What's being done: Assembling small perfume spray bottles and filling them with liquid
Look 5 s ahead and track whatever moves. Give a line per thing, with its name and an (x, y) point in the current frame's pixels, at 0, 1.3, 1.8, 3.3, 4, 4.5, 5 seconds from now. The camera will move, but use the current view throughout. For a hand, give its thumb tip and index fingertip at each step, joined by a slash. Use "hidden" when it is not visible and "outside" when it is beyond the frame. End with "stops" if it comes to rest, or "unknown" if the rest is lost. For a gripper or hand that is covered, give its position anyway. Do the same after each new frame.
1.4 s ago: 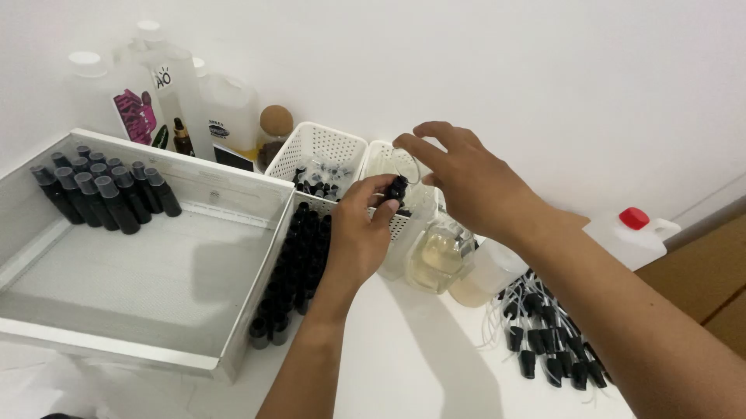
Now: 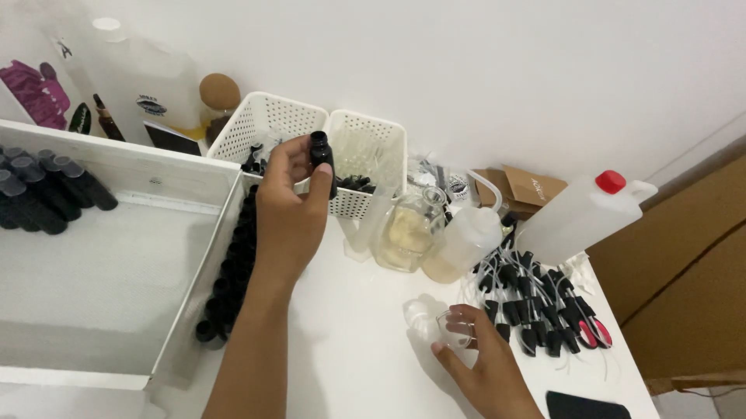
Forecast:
small black bottle: (323, 163) (330, 165) (338, 171) (320, 168) (312, 170) (323, 168) (328, 168)
small clear glass beaker: (451, 327) (442, 346) stops
black spray pump with dip tube: hidden (552, 247) (443, 221) (347, 148) (342, 144) (357, 127) (352, 128)
left hand: (322, 169)/(314, 141) (335, 178)/(328, 145) (343, 182)/(338, 151) (331, 166)/(331, 131) (336, 160)/(326, 138) (340, 160)/(333, 135) (349, 159)/(335, 134)
right hand: (437, 344)/(450, 313) (550, 258)/(574, 237) (441, 230)/(444, 206) (327, 115)/(381, 155) (335, 134)/(373, 152) (326, 128)/(372, 141) (334, 131)/(369, 141)

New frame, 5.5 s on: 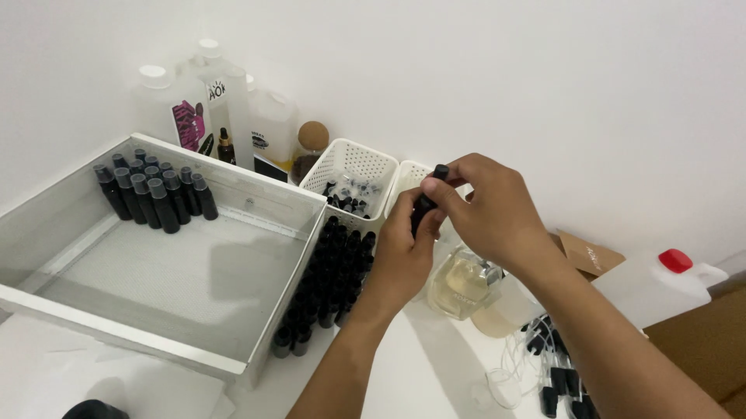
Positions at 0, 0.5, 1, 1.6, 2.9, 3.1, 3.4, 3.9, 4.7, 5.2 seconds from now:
small black bottle: (422, 209) (431, 229) (416, 225) (421, 217) (489, 211) (507, 204) (513, 204) (504, 204) (469, 214) (471, 220)
black spray pump with dip tube: (438, 176) (431, 180) (417, 176) (423, 181) (491, 165) (512, 157) (516, 158) (506, 157) (464, 175) (468, 187)
small clear spray cap: hidden hidden hidden hidden hidden hidden hidden hidden (487, 167) (476, 178)
left hand: (432, 210)/(435, 197) (443, 230)/(454, 227) (420, 214)/(440, 213) (439, 221)/(442, 232) (392, 161)/(390, 172) (360, 182)/(360, 174) (344, 189)/(342, 189) (355, 162)/(353, 159) (483, 147)/(476, 160) (476, 158)/(478, 180)
right hand: (429, 183)/(440, 186) (427, 190)/(409, 209) (449, 167)/(396, 189) (425, 191)/(400, 203) (502, 233)/(502, 220) (522, 227)/(504, 215) (530, 232)/(510, 218) (518, 233)/(500, 218) (486, 239)/(467, 226) (467, 246)/(491, 231)

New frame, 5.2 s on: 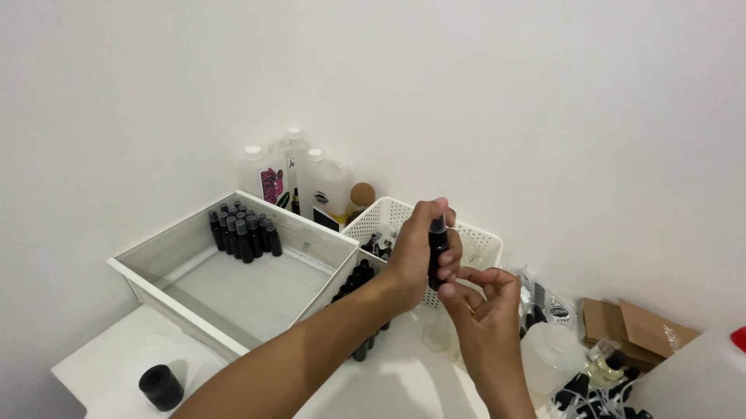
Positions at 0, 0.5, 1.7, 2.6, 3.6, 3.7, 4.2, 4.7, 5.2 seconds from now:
small black bottle: (438, 258) (310, 204) (262, 248) stops
small clear spray cap: (438, 221) hidden hidden (257, 230) stops
clear glass bottle of yellowish liquid: (480, 339) (480, 339) (480, 339) (480, 339) (471, 349) (472, 350) (497, 349) (499, 355) (508, 352)
left hand: (442, 205)/(449, 225) (311, 164)/(319, 190) (252, 231)/(254, 214) (437, 349)/(436, 338) (432, 359)/(429, 342) stops
right hand: (448, 287)/(481, 278) (540, 284)/(546, 278) (588, 294)/(590, 284) (518, 337)/(523, 322) (446, 353)/(510, 342) (445, 351)/(507, 347) (484, 349)/(554, 323) (470, 351)/(482, 293) (470, 341)/(480, 289)

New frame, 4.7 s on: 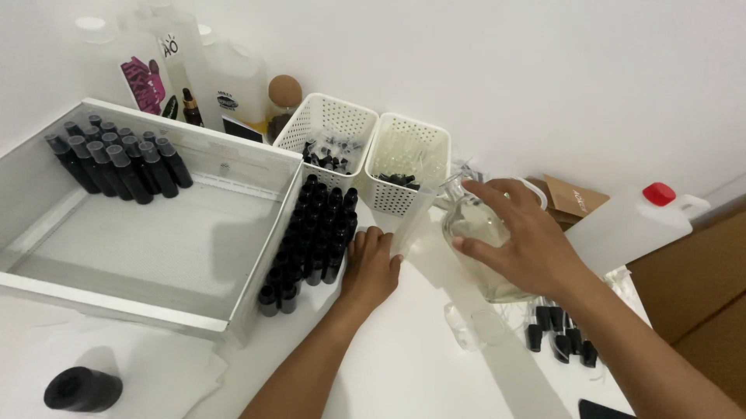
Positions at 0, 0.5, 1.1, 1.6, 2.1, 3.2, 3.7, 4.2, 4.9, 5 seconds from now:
clear glass bottle of yellowish liquid: (487, 244) (499, 241) (501, 240) stops
right hand: (459, 247)/(464, 186) (463, 238)/(461, 182) (467, 235)/(455, 176) stops

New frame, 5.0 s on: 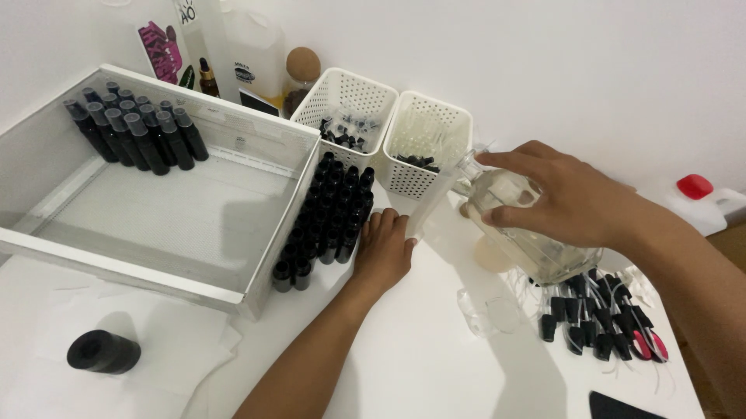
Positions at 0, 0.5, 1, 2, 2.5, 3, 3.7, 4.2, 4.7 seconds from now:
clear glass bottle of yellowish liquid: (528, 225) (528, 225) (529, 224) (528, 224) (503, 229) (466, 217) stops
plastic squeeze bottle with bent spout: (493, 255) (493, 255) (493, 255) (493, 255) (493, 255) (493, 255) (493, 255) (527, 231) (537, 245)
right hand: (491, 217)/(478, 157) (490, 217)/(478, 156) (490, 217)/(478, 156) (490, 215)/(478, 158) (480, 233)/(488, 162) (457, 229)/(491, 191) (554, 221)/(584, 210) (500, 244)/(544, 227) (525, 268)/(555, 230)

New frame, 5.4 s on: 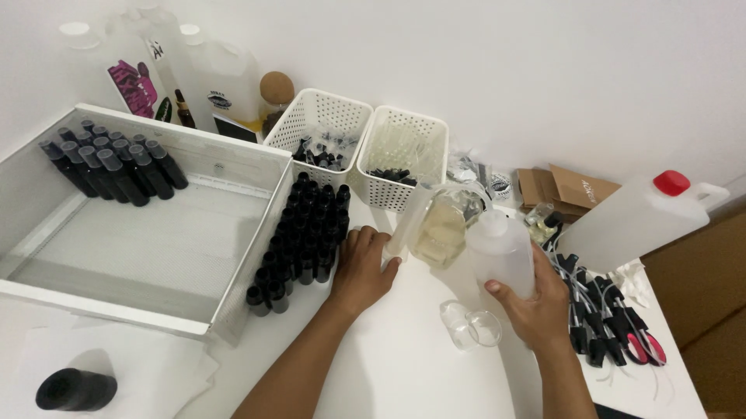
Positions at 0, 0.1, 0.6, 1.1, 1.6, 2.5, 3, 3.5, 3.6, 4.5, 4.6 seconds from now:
small clear glass beaker: (478, 328) (478, 328) (478, 328) (478, 328) (478, 328) (478, 328) (478, 328) (478, 328) (478, 328) (407, 244) (383, 230)
plastic squeeze bottle with bent spout: (502, 258) (502, 259) (502, 258) (500, 259) (500, 258) (500, 258) (496, 260) (506, 241) (503, 240) (515, 228) (515, 228)
left hand: (397, 261)/(388, 241) (397, 261)/(389, 241) (397, 260)/(389, 240) (396, 261)/(389, 241) (396, 261)/(388, 243) (397, 261)/(388, 242) (397, 261)/(389, 242) (389, 257)/(387, 229) (385, 257)/(386, 226) (417, 267)/(401, 225) (392, 249)/(370, 208)
right hand: (491, 282)/(521, 239) (491, 282)/(522, 241) (492, 281)/(522, 240) (493, 281)/(520, 240) (491, 280)/(519, 241) (491, 280)/(519, 240) (486, 281)/(517, 245) (491, 260)/(524, 239) (489, 259)/(522, 237) (437, 246)/(451, 205) (437, 219)/(456, 189)

